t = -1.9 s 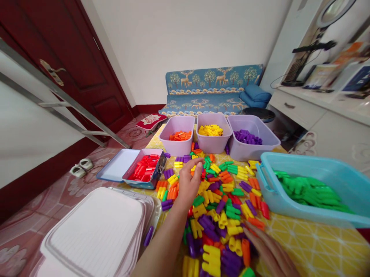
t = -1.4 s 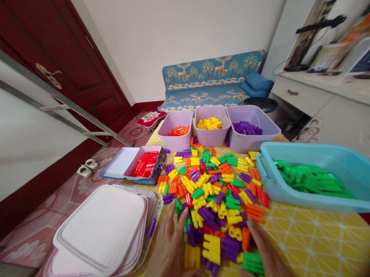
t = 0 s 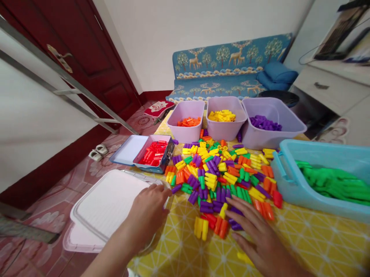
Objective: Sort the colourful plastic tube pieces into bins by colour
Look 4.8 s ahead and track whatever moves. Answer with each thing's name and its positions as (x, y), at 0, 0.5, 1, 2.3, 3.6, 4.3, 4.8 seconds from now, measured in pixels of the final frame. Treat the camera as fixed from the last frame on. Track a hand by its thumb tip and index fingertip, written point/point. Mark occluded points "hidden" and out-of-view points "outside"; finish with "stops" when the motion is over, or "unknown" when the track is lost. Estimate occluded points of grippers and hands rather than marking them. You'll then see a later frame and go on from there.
bunch of purple tube pieces: hidden hidden hidden hidden (223, 158) (229, 158) (234, 161)
left hand: (166, 206)/(171, 198) (162, 211)/(167, 214) (205, 208)/(200, 177) (217, 165)/(218, 154) (210, 157)/(213, 162) (213, 159)/(214, 165) (203, 160)/(206, 153)
right hand: (236, 228)/(226, 212) (239, 244)/(224, 225) (234, 229)/(228, 207) (219, 164)/(220, 158) (225, 161)/(223, 157) (229, 158)/(228, 154) (226, 163)/(224, 161)

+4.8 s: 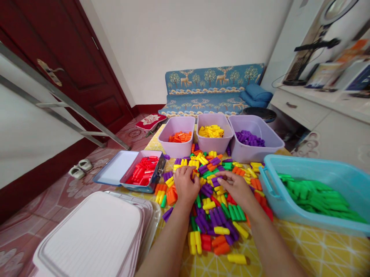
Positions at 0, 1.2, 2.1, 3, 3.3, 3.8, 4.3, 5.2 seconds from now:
bunch of purple tube pieces: (224, 178) (207, 174) (204, 179) (206, 176) (207, 176) (244, 141) hidden hidden
left hand: (195, 176)/(197, 169) (201, 175)/(203, 167) (199, 173)/(202, 178) (200, 174)/(201, 169) (202, 174)/(204, 172) (199, 173)/(203, 172) (200, 181)/(197, 173) (191, 181)/(202, 180)
right hand: (217, 180)/(215, 176) (210, 176)/(207, 176) (216, 179)/(217, 183) (213, 181)/(211, 177) (209, 182)/(207, 177) (241, 162)/(246, 146) (217, 178)/(214, 167) (216, 180)/(212, 169)

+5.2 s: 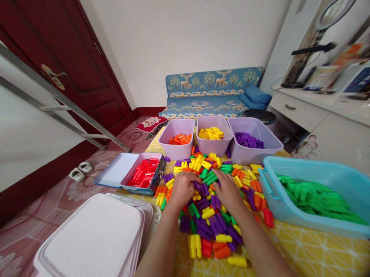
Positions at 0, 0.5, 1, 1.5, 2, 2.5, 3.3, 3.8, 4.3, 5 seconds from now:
bunch of green tube pieces: (209, 177) (208, 177) (208, 177) (216, 176) (224, 175) (215, 180) hidden hidden hidden hidden
left hand: (191, 183)/(203, 182) (203, 186)/(207, 172) (207, 188)/(206, 167) (209, 183)/(209, 174) (205, 182)/(209, 182) (203, 177)/(206, 177) (204, 178)/(206, 175) (206, 180)/(207, 176) (201, 176)/(203, 170) (202, 184)/(210, 177)
right hand: (216, 182)/(212, 171) (214, 188)/(208, 170) (214, 188)/(209, 168) (215, 175)/(217, 175) (223, 173)/(224, 176) (213, 178)/(212, 179) (308, 173)/(286, 158) (210, 186)/(208, 180) (255, 163)/(251, 157) (223, 188)/(220, 173)

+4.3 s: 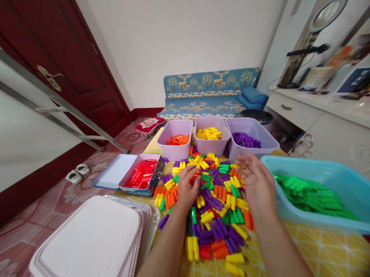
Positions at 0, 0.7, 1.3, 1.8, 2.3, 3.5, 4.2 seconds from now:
left hand: (199, 176)/(201, 170) (200, 185)/(208, 177) (193, 172)/(198, 171) (197, 177)/(202, 171) (198, 178)/(203, 176) (202, 182)/(204, 175) (201, 178)/(204, 183)
right hand: (251, 162)/(248, 157) (221, 188)/(218, 173) (200, 187)/(198, 174) (201, 186)/(200, 178) (213, 167)/(213, 163) (209, 185)/(205, 174) (209, 188)/(203, 181)

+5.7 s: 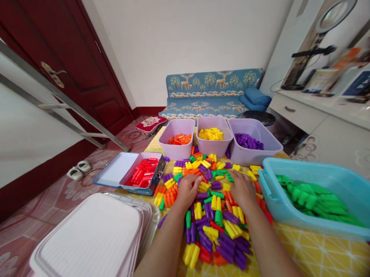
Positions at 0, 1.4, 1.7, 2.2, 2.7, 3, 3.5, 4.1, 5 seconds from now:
pile of mixed colourful tube pieces: (211, 208) (211, 208) (211, 208) (210, 214) stops
orange tube piece: hidden hidden hidden (203, 174) (208, 171) (204, 173) (205, 175) (219, 175) hidden
left hand: (202, 177)/(202, 185) (193, 175)/(193, 171) (196, 178)/(185, 169) (205, 183)/(202, 169) (200, 176)/(203, 172) (206, 181)/(200, 168) (207, 182)/(207, 171) (200, 176)/(203, 171) (199, 176)/(197, 177)
right hand: (235, 182)/(228, 171) (228, 171)/(234, 165) (228, 174)/(237, 168) (217, 174)/(214, 169) (223, 171)/(216, 170) (215, 177)/(216, 169) (212, 181)/(210, 170) (221, 174)/(221, 171) (219, 179)/(219, 171)

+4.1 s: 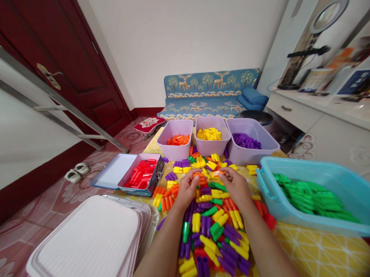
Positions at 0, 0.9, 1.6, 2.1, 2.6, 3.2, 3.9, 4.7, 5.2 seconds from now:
orange tube piece: (218, 175) hidden (229, 176) (224, 121) (208, 127) stops
left hand: (198, 176)/(201, 171) (197, 176)/(196, 177) (203, 180)/(206, 184) (199, 177)/(193, 163) (202, 181)/(202, 176) (206, 183)/(206, 171) (205, 184)/(207, 174) (199, 177)/(201, 172) (202, 179)/(202, 174)
right hand: (219, 174)/(219, 171) (217, 179)/(218, 170) (221, 174)/(220, 176) (227, 167)/(237, 146) (210, 185)/(209, 172) (209, 186)/(207, 168) (207, 183)/(206, 172) (214, 179)/(211, 172) (217, 176)/(214, 170)

